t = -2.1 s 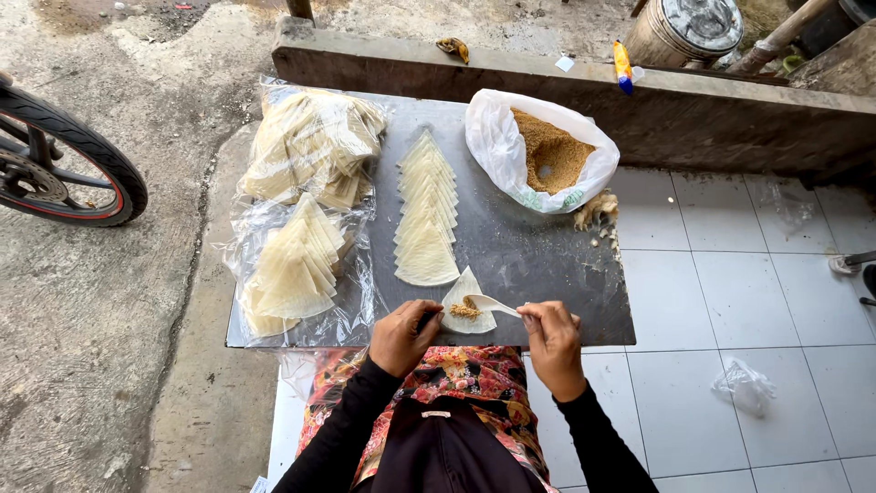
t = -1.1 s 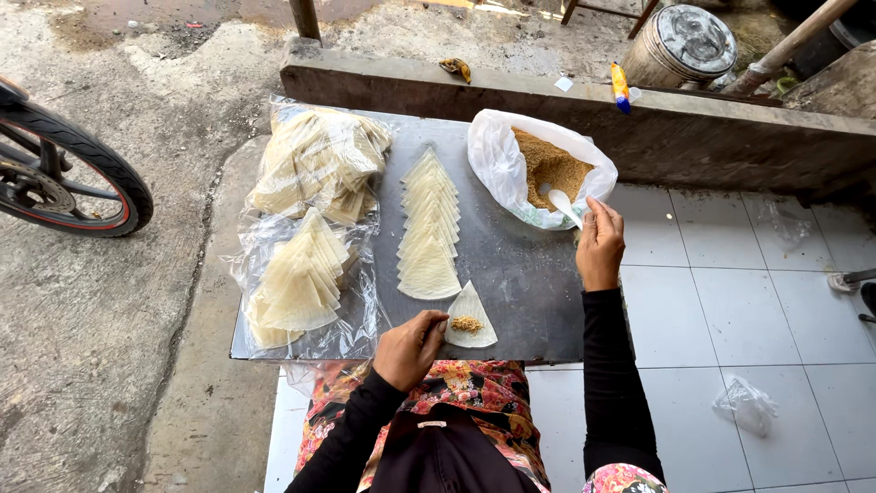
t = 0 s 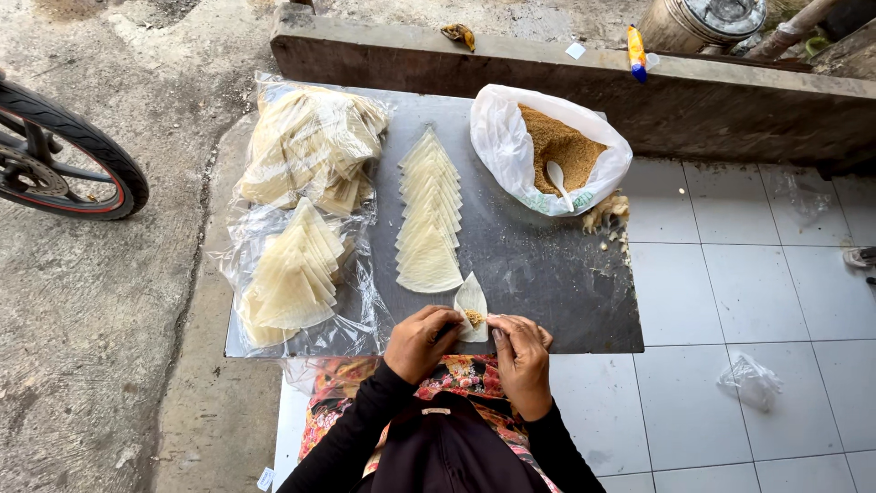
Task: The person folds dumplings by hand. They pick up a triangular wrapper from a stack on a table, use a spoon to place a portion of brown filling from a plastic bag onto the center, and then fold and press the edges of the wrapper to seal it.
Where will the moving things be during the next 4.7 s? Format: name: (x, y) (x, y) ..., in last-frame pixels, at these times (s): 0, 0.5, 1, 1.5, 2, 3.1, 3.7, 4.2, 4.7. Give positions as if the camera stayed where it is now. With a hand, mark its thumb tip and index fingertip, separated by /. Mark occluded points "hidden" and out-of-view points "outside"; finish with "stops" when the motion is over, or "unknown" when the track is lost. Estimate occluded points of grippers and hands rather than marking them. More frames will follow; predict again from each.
right hand: (496, 330)/(491, 320) (478, 328)/(479, 316) (481, 340)/(474, 319) (477, 334)/(473, 319) (479, 341)/(478, 330) (480, 337)/(478, 326) (475, 335)/(477, 324) (477, 333)/(476, 320) (476, 327)/(476, 314)

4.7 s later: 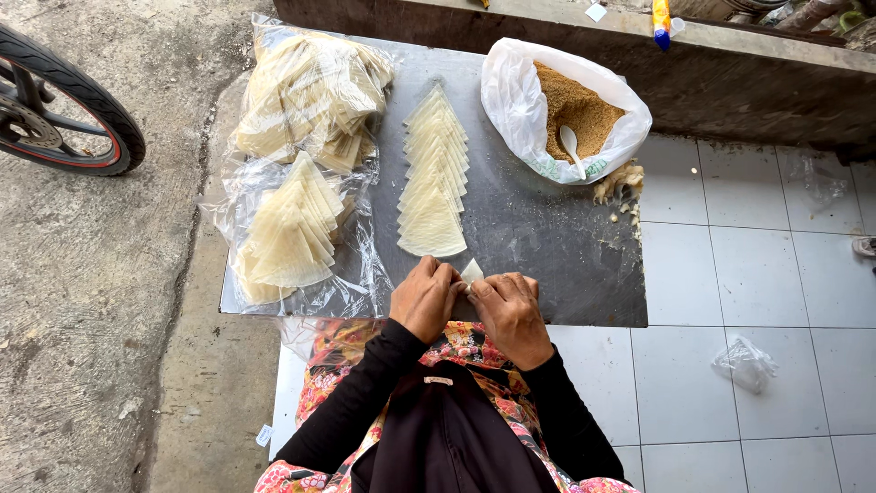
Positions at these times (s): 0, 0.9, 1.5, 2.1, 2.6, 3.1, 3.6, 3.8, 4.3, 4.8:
triangular dumpling wrapper: (469, 279) (472, 271) (469, 255) (465, 247) (462, 336) hidden hidden hidden hidden hidden
triangular dumpling wrapper: (433, 230) (433, 230) (433, 230) (433, 230) (434, 233) (436, 231) (437, 232) (437, 233) (446, 245) (488, 261)
left hand: (464, 286)/(453, 282) (464, 282)/(463, 270) (448, 278)/(460, 254) (450, 275)/(457, 250) (414, 249)/(398, 229) (415, 246)/(405, 229) (422, 247)/(407, 241) (421, 248)/(410, 242) (429, 253)/(424, 245) (464, 251)/(470, 242)
right hand: (472, 298)/(473, 284) (490, 291)/(480, 266) (486, 266)/(481, 230) (474, 255)/(478, 243) (465, 336)/(460, 334) (488, 353)/(478, 335) (579, 163)/(590, 167) (588, 160)/(596, 157) (601, 166)/(601, 159) (618, 159)/(614, 159)

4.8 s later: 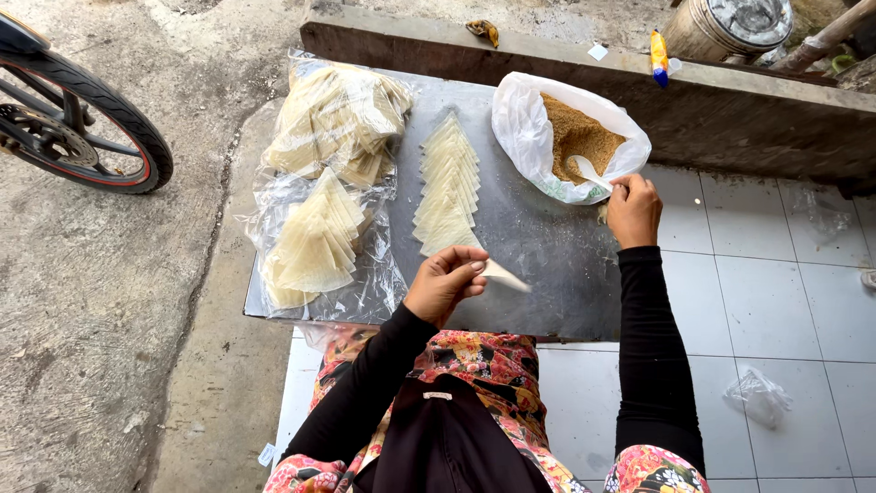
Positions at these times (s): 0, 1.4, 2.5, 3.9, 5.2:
white plastic spoon: (590, 173) (486, 294) (587, 205) (584, 169) (584, 169)
triangular dumpling wrapper: (500, 274) (466, 297) (467, 299) (468, 294) (471, 286)
left hand: (477, 266)/(482, 258) (441, 302)/(438, 285) (441, 299)/(442, 289) (459, 313)/(459, 299) (463, 323)/(464, 297)
right hand: (620, 188)/(617, 187) (524, 310)/(516, 299) (622, 232)/(619, 227) (483, 318)/(481, 308) (478, 321)/(476, 305)

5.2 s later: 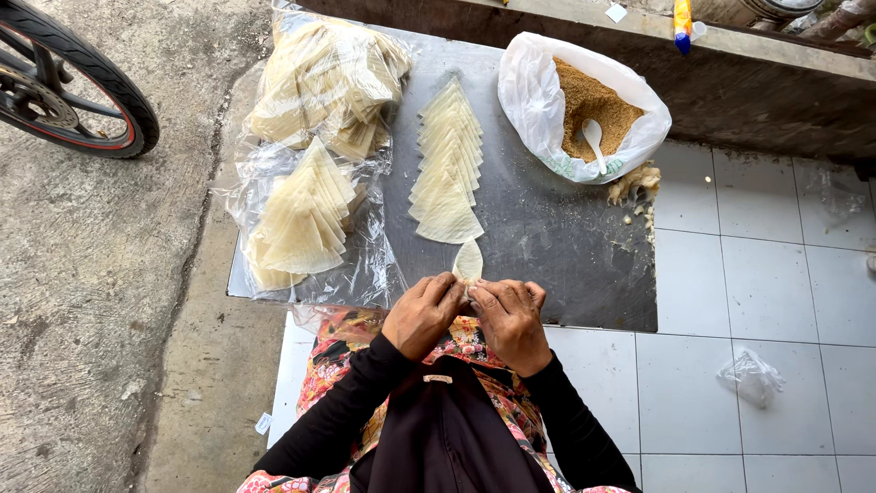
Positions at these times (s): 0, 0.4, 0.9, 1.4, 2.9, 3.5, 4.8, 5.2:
left hand: (459, 307)/(460, 279) (454, 304)/(462, 281) (457, 279)/(460, 270) (458, 275)/(459, 267) (460, 275)/(454, 267) (463, 265)/(458, 258) (441, 276)/(459, 251) (439, 278)/(460, 246)
right hand: (475, 304)/(473, 288) (479, 298)/(474, 286) (477, 280)/(473, 272) (476, 291)/(480, 279) (472, 281)/(473, 269) (474, 272)/(476, 261) (490, 270)/(473, 237) (473, 266)/(474, 247)

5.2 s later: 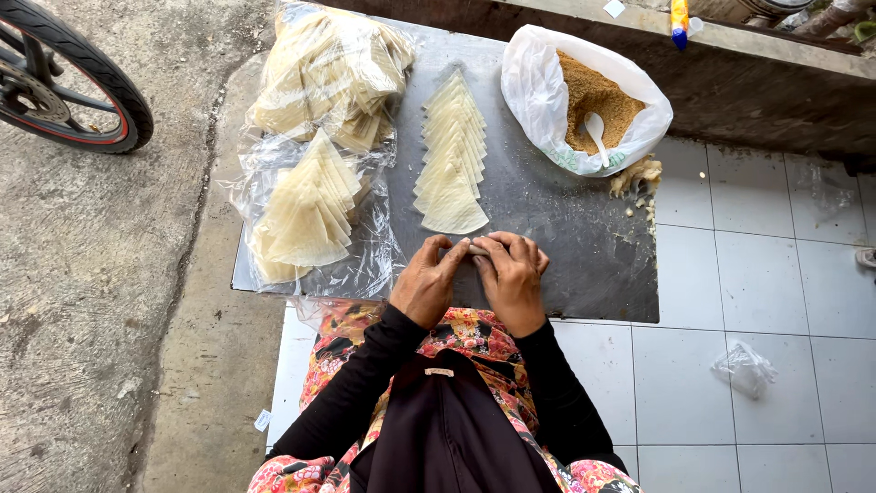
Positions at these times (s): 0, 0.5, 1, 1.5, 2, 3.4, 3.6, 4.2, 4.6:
white plastic spoon: (598, 136) (598, 136) (598, 136) (602, 134) (600, 130) (494, 253) (482, 265) (482, 266) (511, 245)
triangular dumpling wrapper: (474, 248) (448, 363) hidden hidden hidden hidden hidden hidden hidden
triangular dumpling wrapper: (454, 208) (454, 208) (456, 210) (463, 259) stops
left hand: (443, 270)/(464, 238) (441, 245)/(433, 223) (437, 223)/(424, 221) (440, 264)/(437, 261) stops
right hand: (477, 259)/(478, 239) (462, 362)/(457, 348) (465, 365)/(453, 334) (619, 159)/(630, 154) (604, 149)/(615, 148) (523, 267)/(518, 260) (513, 278)/(511, 269) (521, 283)/(513, 272) (542, 266)/(544, 254)

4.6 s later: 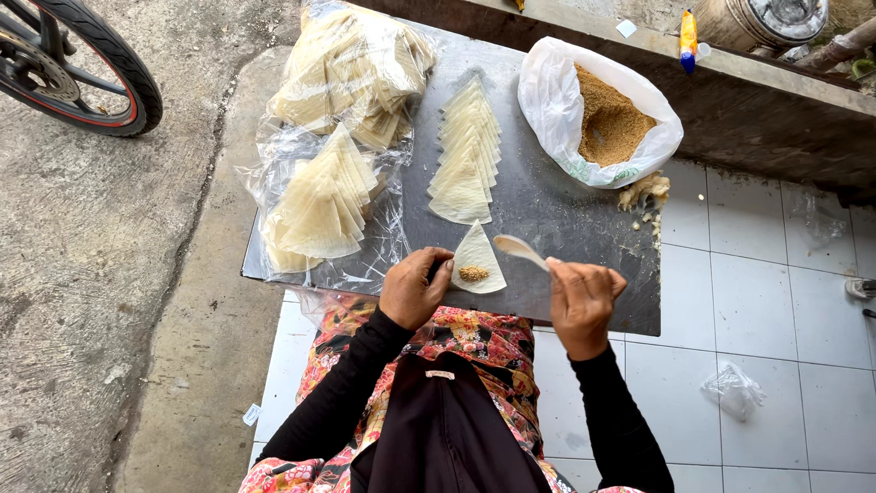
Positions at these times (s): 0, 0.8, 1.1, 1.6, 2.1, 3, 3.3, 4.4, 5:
white plastic spoon: (521, 251) (605, 149) stops
left hand: (449, 263)/(447, 257) (449, 268)/(449, 259) (455, 273)/(455, 262) (463, 280)/(465, 268) (464, 284)/(472, 269) (472, 286)/(471, 270) (466, 272)/(468, 261) (466, 264)/(460, 258) (464, 262)/(461, 253)
right hand: (550, 274)/(553, 262) (521, 283)/(522, 273) (501, 285)/(499, 273) (485, 283)/(485, 274) (484, 287)/(480, 271) (484, 283)/(481, 269) (488, 271)/(487, 260) (476, 276)/(480, 260) (474, 269)/(478, 254)

